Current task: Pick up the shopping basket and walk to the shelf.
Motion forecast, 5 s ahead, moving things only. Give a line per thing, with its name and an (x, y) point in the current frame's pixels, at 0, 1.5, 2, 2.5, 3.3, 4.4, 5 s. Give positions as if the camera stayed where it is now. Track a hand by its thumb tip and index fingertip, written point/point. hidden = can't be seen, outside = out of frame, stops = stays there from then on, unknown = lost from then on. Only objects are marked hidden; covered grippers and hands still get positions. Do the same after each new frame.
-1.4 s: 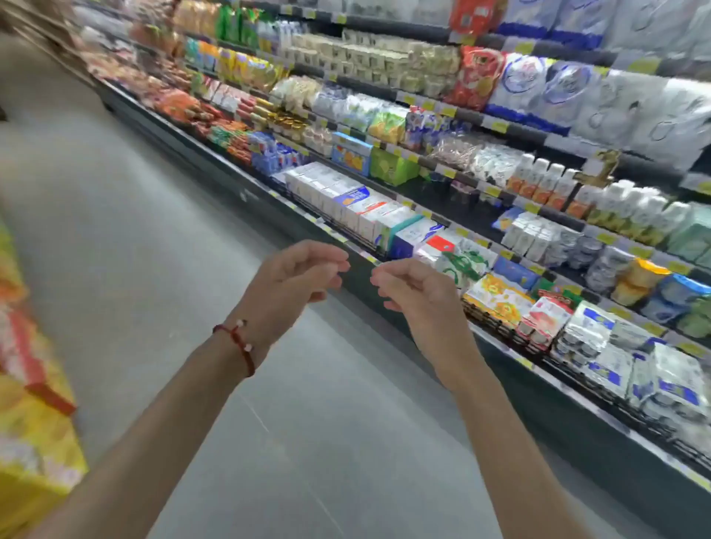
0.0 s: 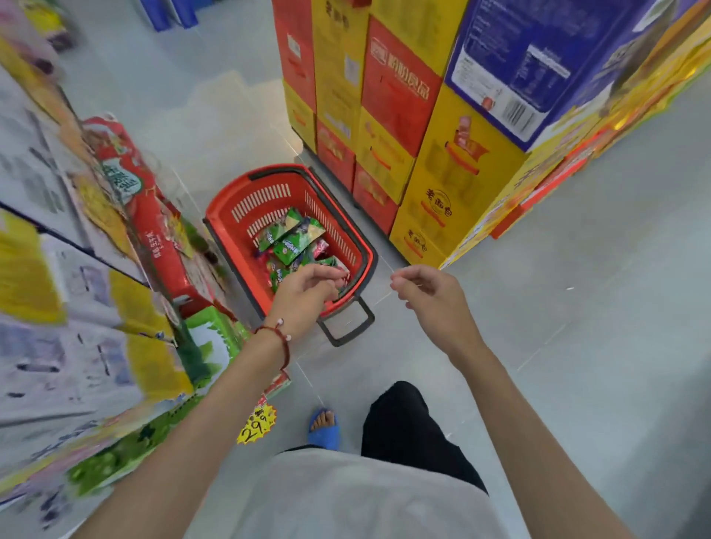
red shopping basket: (291, 244) (283, 232) (292, 234) (322, 224) (401, 336) outside outside
left hand: (328, 283)/(340, 275) (252, 259)/(229, 241) (251, 254)/(229, 233) (266, 235)/(243, 206) (329, 315)/(317, 269) outside outside
right hand: (396, 280)/(392, 281) (329, 221)/(326, 197) (334, 217)/(330, 192) (370, 201)/(369, 169) (469, 316)/(488, 278) outside outside

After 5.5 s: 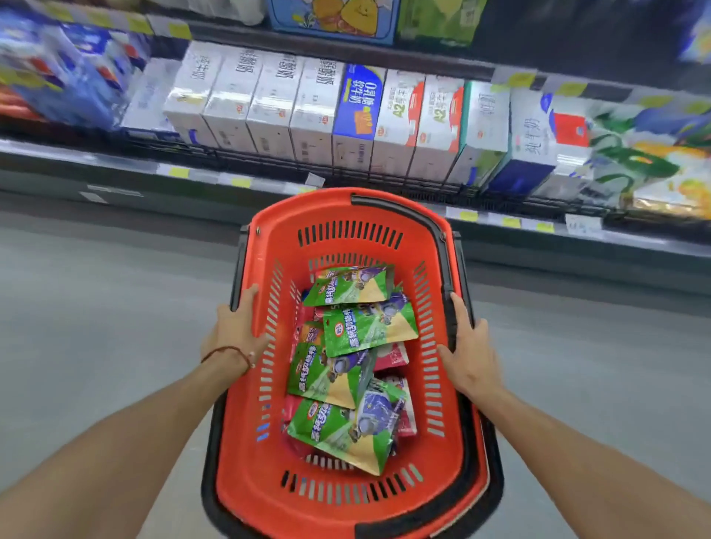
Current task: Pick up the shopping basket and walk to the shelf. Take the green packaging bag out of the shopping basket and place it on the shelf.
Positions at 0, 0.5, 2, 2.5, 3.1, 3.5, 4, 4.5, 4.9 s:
red shopping basket: (351, 367) (312, 350) (303, 330) stops
green cheese stick bag: (349, 286) (349, 286) (349, 286) (349, 286) (349, 286) (349, 286) (322, 287) (328, 292) (322, 292)
green cheese stick bag: (370, 325) (370, 325) (370, 325) (370, 325) (370, 325) (370, 325) (338, 327) (329, 335) (323, 340)
left hand: (268, 333)/(254, 286) (257, 320)/(257, 286) (278, 419)/(251, 387) (340, 343)/(323, 327) (334, 315)/(332, 309) (335, 316)/(330, 319) (341, 306)/(326, 330) (326, 316)/(315, 341) (327, 316)/(324, 328)
right hand: (429, 335)/(457, 292) (370, 351)/(391, 320) (397, 371)/(384, 352) (417, 279)/(400, 278) (374, 241)/(364, 245) (341, 265)/(340, 270) (330, 284)/(333, 276) (339, 298)/(337, 270) (325, 292)/(331, 289)

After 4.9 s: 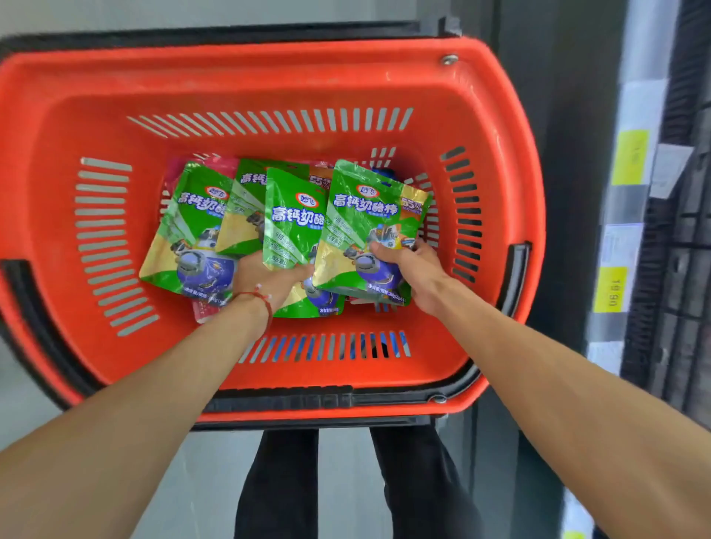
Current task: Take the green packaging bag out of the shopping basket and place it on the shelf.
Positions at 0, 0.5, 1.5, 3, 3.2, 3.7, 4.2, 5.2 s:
green cheese stick bag: (372, 233) (385, 290) hidden hidden hidden hidden hidden hidden
green cheese stick bag: (300, 242) (279, 262) hidden hidden hidden hidden hidden hidden
left hand: (314, 266)/(293, 260) (291, 290)/(239, 241) unknown
right hand: (364, 245)/(382, 246) (375, 317)/(414, 299) unknown

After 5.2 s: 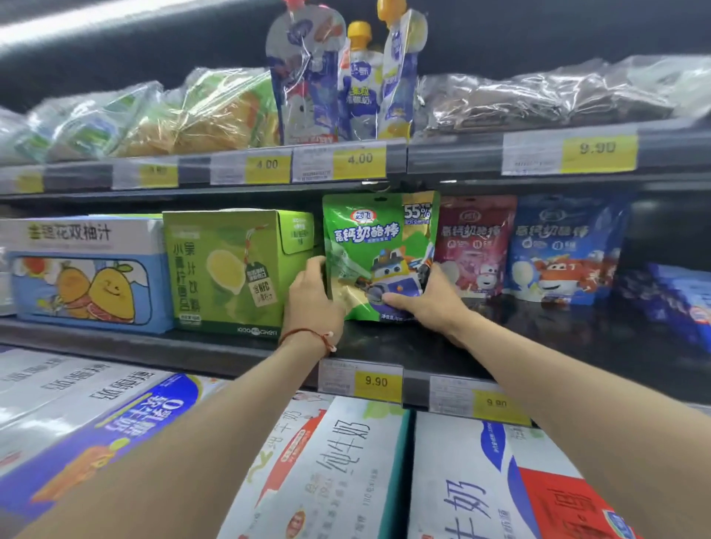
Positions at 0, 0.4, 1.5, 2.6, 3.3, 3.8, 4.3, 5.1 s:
left hand: (332, 298)/(327, 261) (336, 285)/(335, 273) outside unknown
right hand: (372, 297)/(412, 271) (369, 290)/(410, 274) outside unknown

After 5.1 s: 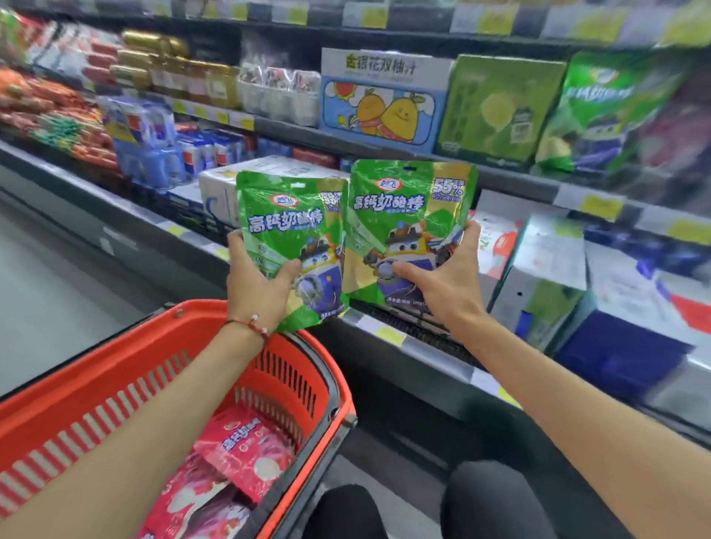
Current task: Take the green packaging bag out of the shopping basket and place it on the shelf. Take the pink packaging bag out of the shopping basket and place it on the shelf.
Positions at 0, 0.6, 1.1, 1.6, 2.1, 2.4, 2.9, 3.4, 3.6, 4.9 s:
green cheese stick bag: (405, 233) (610, 139) (618, 120) (624, 118) (650, 120) hidden hidden hidden hidden hidden
green cheese stick bag: (294, 247) (490, 159) (576, 122) (599, 112) (636, 105) (668, 109) (655, 109) (671, 87) stops
left hand: (298, 261)/(265, 236) (455, 182)/(427, 160) (532, 140)/(491, 118) (547, 136)/(519, 115) (596, 116)/(547, 88) (603, 165)/(574, 115) (584, 160)/(552, 115) (561, 170)/(557, 127) (533, 171)/(549, 146) (146, 469)/(145, 450)
right hand: (393, 266)/(445, 222) (581, 161)/(645, 139) (602, 144)/(657, 122) (597, 141)/(639, 140) (662, 151)/(670, 144) (670, 173)/(661, 164) (652, 177)/(643, 171) (628, 177)/(626, 164) (587, 186)/(582, 175) (233, 421)/(220, 423)

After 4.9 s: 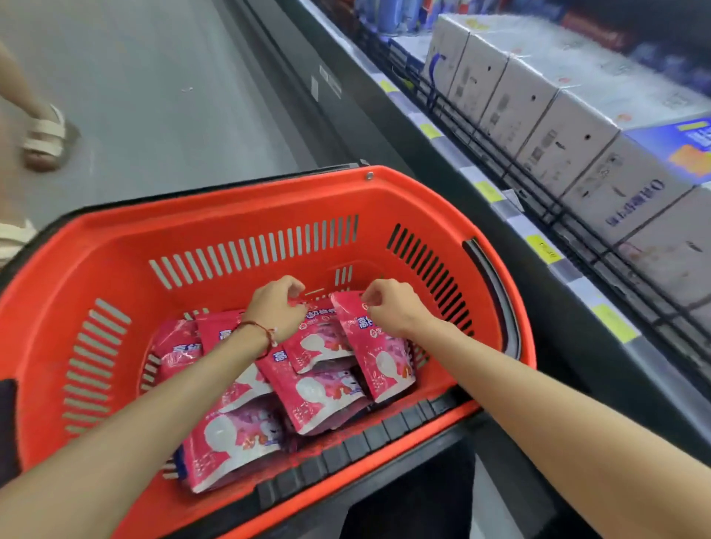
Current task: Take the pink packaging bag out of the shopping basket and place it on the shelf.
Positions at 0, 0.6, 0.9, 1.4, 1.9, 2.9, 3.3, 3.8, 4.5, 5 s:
pink cheese stick bag: (374, 345) (371, 345) (369, 331) (374, 294) (478, 212) hidden hidden hidden hidden hidden
pink cheese stick bag: (317, 337) (309, 332) (302, 328) (305, 306) (373, 198) outside hidden hidden hidden hidden
left hand: (300, 306)/(303, 289) (318, 338)/(279, 329) (310, 341)/(305, 332) (315, 297)/(301, 285) (371, 204)/(362, 181) outside unknown
right hand: (379, 308)/(366, 302) (363, 343)/(401, 307) (354, 323)/(387, 320) (366, 312)/(392, 280) (462, 234)/(509, 207) outside unknown

